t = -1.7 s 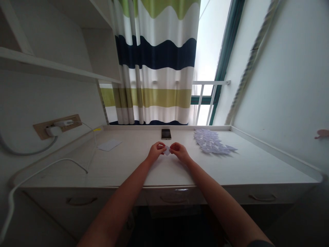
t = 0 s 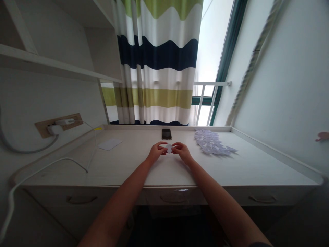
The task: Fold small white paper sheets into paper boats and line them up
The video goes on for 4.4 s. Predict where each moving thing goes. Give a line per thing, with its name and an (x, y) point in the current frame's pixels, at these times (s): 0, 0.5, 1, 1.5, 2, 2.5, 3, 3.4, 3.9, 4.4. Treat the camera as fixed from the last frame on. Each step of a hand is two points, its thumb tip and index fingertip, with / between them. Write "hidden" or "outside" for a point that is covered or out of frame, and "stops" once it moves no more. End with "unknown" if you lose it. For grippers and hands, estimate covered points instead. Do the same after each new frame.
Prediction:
left hand: (169, 149)/(167, 144) (168, 147)/(167, 146) (168, 150)/(167, 149) (170, 148)/(167, 147) (168, 146)/(169, 149) (168, 147)/(170, 149) (169, 147)/(170, 149) (170, 149)/(170, 149) (170, 147)/(170, 150) (171, 149)/(171, 151)

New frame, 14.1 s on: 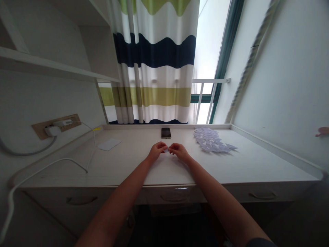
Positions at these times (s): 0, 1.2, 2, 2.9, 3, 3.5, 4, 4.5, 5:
right hand: (168, 150)/(170, 150) (172, 144)/(174, 145) (170, 146)/(171, 145) (170, 147)/(170, 147) (170, 147)/(170, 147) (170, 148)/(170, 147) (168, 150)/(170, 150) (167, 150)/(169, 151) (168, 149)/(169, 148)

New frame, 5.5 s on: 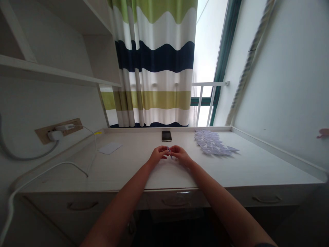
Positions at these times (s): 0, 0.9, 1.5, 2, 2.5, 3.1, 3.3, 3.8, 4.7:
white folded paper boat: (169, 152) (169, 153) (169, 154) (169, 153) (170, 153) (168, 149) (168, 150) (169, 147) (197, 126)
left hand: (169, 151)/(169, 149) (169, 151)/(169, 150) (169, 153)/(168, 151) (170, 153)/(169, 149) (168, 149)/(168, 149) (165, 146)/(164, 147) (166, 147)/(164, 147) (167, 146)/(166, 149) (194, 124)/(192, 126)
right hand: (169, 153)/(170, 151) (171, 152)/(170, 151) (171, 151)/(171, 151) (172, 150)/(173, 151) (173, 149)/(172, 151) (172, 150)/(172, 149) (172, 150)/(172, 149) (173, 147)/(174, 149) (200, 127)/(202, 128)

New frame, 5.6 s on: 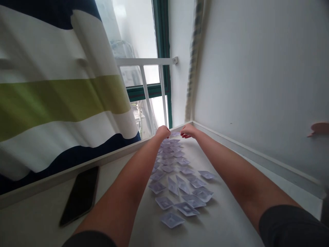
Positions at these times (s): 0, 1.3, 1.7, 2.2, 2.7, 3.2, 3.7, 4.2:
left hand: (170, 136)/(170, 135) (162, 132)/(162, 134) (91, 150)/(95, 152) unknown
right hand: (178, 135)/(180, 133) (179, 131)/(178, 132) (136, 142)/(133, 141) outside outside outside outside outside

